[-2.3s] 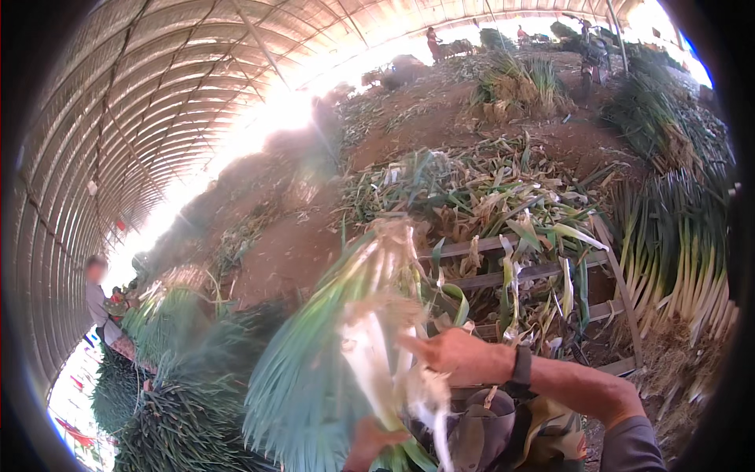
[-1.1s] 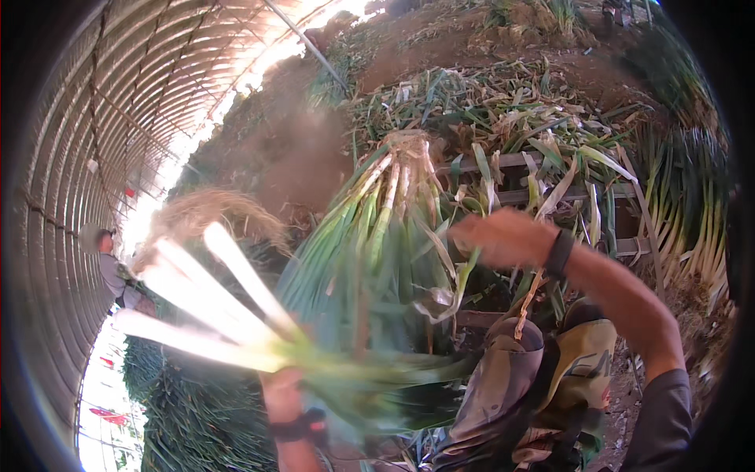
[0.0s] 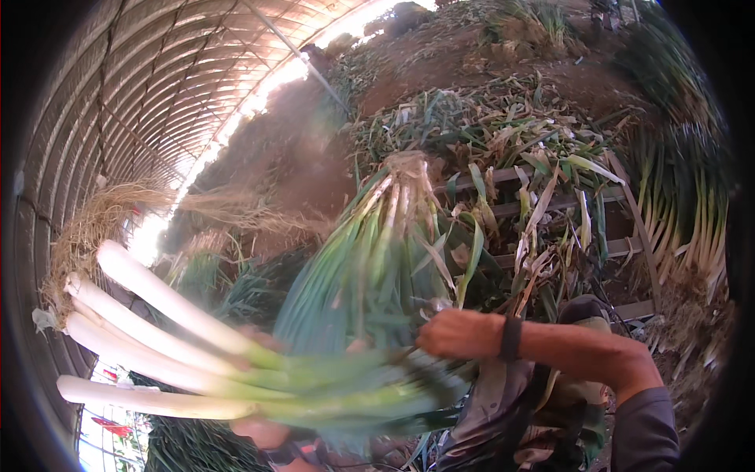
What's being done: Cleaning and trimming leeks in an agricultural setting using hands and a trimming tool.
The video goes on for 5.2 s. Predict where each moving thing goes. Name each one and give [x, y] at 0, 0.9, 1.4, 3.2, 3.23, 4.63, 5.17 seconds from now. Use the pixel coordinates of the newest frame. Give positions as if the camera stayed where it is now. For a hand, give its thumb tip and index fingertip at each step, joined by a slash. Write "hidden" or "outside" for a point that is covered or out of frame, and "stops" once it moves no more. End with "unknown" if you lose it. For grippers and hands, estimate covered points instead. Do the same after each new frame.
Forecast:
bunch of peeled leeks: [277, 387] [237, 313] [164, 289] [349, 145] [353, 143] [475, 344] [463, 343]
left hand: [248, 413]/[244, 355] [213, 276]/[211, 262] [110, 241]/[114, 240] [368, 148]/[326, 123] [374, 150]/[333, 117] [453, 319]/[435, 296] [305, 311]/[311, 300]
right hand: [436, 346]/[433, 343] [369, 350]/[347, 338] [473, 330]/[466, 318] [445, 320]/[433, 292] [449, 316]/[432, 284] [592, 341]/[582, 320] [591, 338]/[584, 315]

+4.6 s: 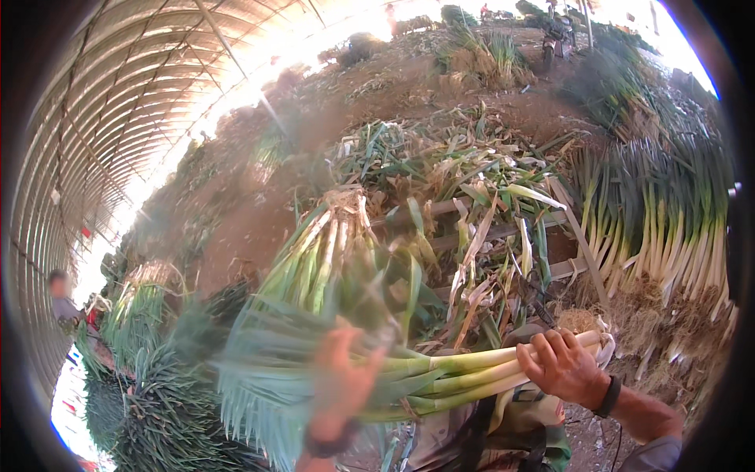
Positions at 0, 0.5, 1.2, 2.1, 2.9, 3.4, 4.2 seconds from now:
bunch of peeled leeks: [413, 380] [402, 379] [394, 378] [422, 354] [624, 180] [607, 216] [597, 202]
left hand: [390, 356]/[370, 335] [244, 351]/[250, 340] [341, 393]/[337, 384] [384, 335]/[391, 313] [466, 301]/[460, 282] [456, 320]/[451, 307] [421, 350]/[414, 336]
right hand: [538, 364]/[524, 345] [536, 361]/[526, 340] [530, 355]/[523, 339] [525, 365]/[519, 339] [609, 216]/[623, 219] [597, 251]/[615, 250] [585, 240]/[593, 217]

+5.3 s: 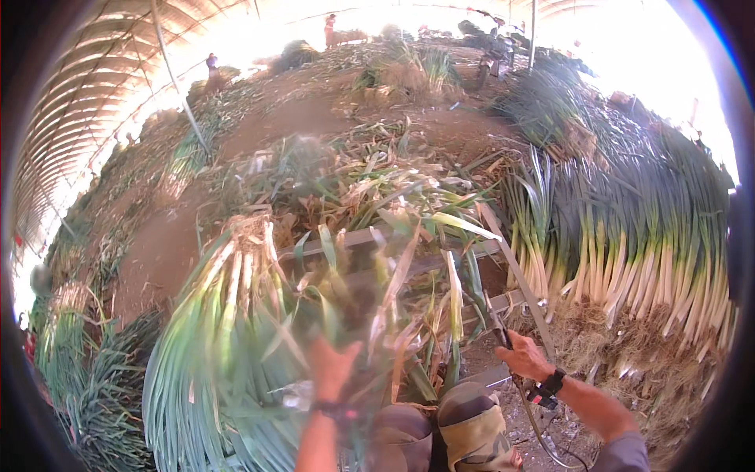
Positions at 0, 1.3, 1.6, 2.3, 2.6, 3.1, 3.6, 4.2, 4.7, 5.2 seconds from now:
trimming tool with nozzle and hose: [500, 333] [372, 347] [370, 338] [405, 322] [409, 323] [395, 324] [408, 328] [416, 325] [426, 321] [429, 324]
leek: hidden hidden hidden [236, 287] [246, 288] [277, 307] [270, 304] [307, 310] [312, 298] [312, 298]
left hand: [365, 345]/[331, 334] [363, 322]/[360, 312] [316, 311]/[312, 304] [256, 305]/[231, 297] [266, 309]/[243, 301] [293, 333]/[275, 314] [276, 325]/[268, 321] [315, 342]/[295, 330] [352, 347]/[327, 314] [317, 328]/[297, 314]
right hand: [499, 353]/[506, 343] [392, 385]/[395, 342] [394, 384]/[396, 339] [415, 366]/[416, 331] [421, 366]/[420, 331] [406, 374]/[410, 331] [424, 374]/[425, 335] [421, 365]/[431, 330] [431, 360]/[443, 326] [435, 362]/[441, 327]

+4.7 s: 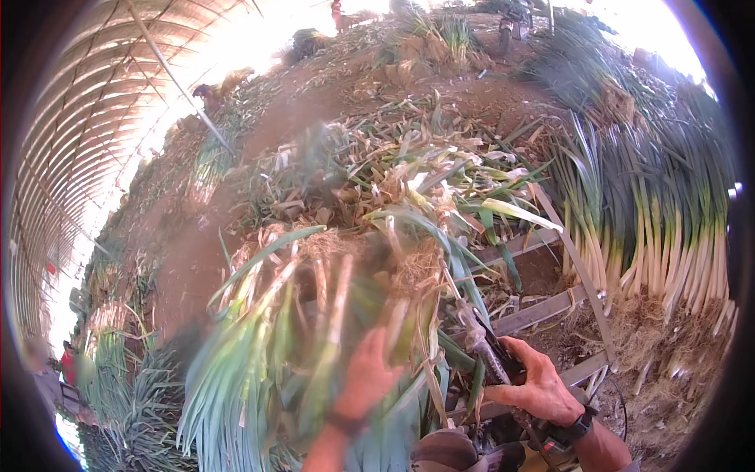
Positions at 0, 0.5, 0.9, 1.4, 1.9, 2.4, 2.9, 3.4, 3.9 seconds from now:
trimming tool with nozzle and hose: [484, 342] [487, 346] [492, 341] [492, 341] [484, 360] [471, 384] [473, 369] [456, 337] [432, 303]
thin leek: hidden hidden hidden hidden hidden [423, 336] [416, 327] [411, 323] [417, 329]
leek: hidden hidden hidden hidden [395, 311] [387, 335] stops
leek: [334, 334] [334, 334] [334, 334] [346, 327] [353, 341] stops
leek: [320, 319] [320, 328] [310, 347] stops
left hand: [400, 360]/[371, 327] [361, 342]/[338, 327] [416, 344]/[390, 325] [359, 341]/[335, 328] [425, 331]/[411, 321] [261, 259]/[242, 236] [437, 337]/[417, 330] [436, 333]/[418, 327] [436, 357]/[424, 346]
right hand: [489, 391]/[501, 343] [493, 392]/[499, 345] [499, 389]/[507, 343] [500, 391]/[509, 341] [496, 405]/[500, 361] [497, 421]/[486, 389] [493, 399]/[503, 366] [467, 359]/[477, 331] [444, 327]/[455, 304]

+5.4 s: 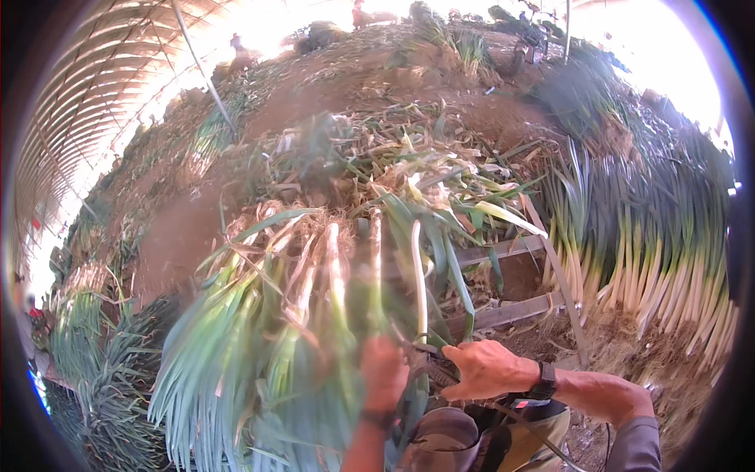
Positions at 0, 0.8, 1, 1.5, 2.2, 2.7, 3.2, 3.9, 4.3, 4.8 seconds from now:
trimming tool with nozzle and hose: [436, 366] [412, 325] [409, 303] [410, 302] [435, 383] [428, 330] [405, 281] [432, 326] [421, 370] [410, 382]
leek: [377, 321] [378, 324] [378, 319] [373, 322] [378, 322] [381, 321] [383, 312] [378, 316] [397, 331] [397, 331]
left hand: [401, 357]/[390, 348] [410, 355]/[409, 341] [411, 358]/[411, 343] [389, 362]/[380, 352] [392, 356]/[372, 345] [395, 348]/[375, 333] [393, 346]/[377, 335] [391, 345]/[369, 325] [378, 364]/[365, 351] [364, 352]/[344, 349]
right hand: [450, 389]/[459, 365] [421, 350]/[437, 325] [417, 327]/[432, 306] [425, 323]/[436, 303] [452, 408]/[461, 380] [437, 357]/[449, 331] [416, 307]/[430, 291] [443, 352]/[449, 325] [442, 397]/[447, 365] [430, 408]/[438, 377]

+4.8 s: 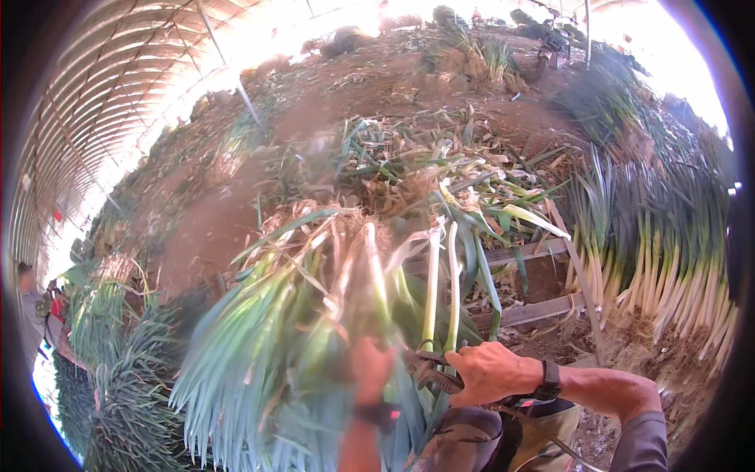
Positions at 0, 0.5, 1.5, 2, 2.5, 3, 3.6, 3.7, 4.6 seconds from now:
trimming tool with nozzle and hose: [438, 373] [436, 361] [401, 270] [455, 345] [435, 358] [379, 363] [370, 357] [372, 368] [370, 284]
leek: [383, 319] [398, 322] [394, 313] [386, 303] [414, 325] stops
left hand: [392, 348]/[372, 344] [413, 344]/[389, 337] [404, 335]/[394, 333] [396, 329]/[380, 325] [367, 348]/[355, 336] [316, 333]/[308, 323] [316, 334]/[311, 333] [320, 338]/[314, 334] [333, 344]/[321, 332]
right hand: [455, 399]/[465, 370] [452, 386]/[465, 356] [415, 295]/[426, 278] [469, 383]/[472, 337] [456, 382]/[461, 352] [396, 389]/[408, 364] [386, 381]/[398, 360] [388, 391]/[400, 368] [380, 306]/[390, 298]

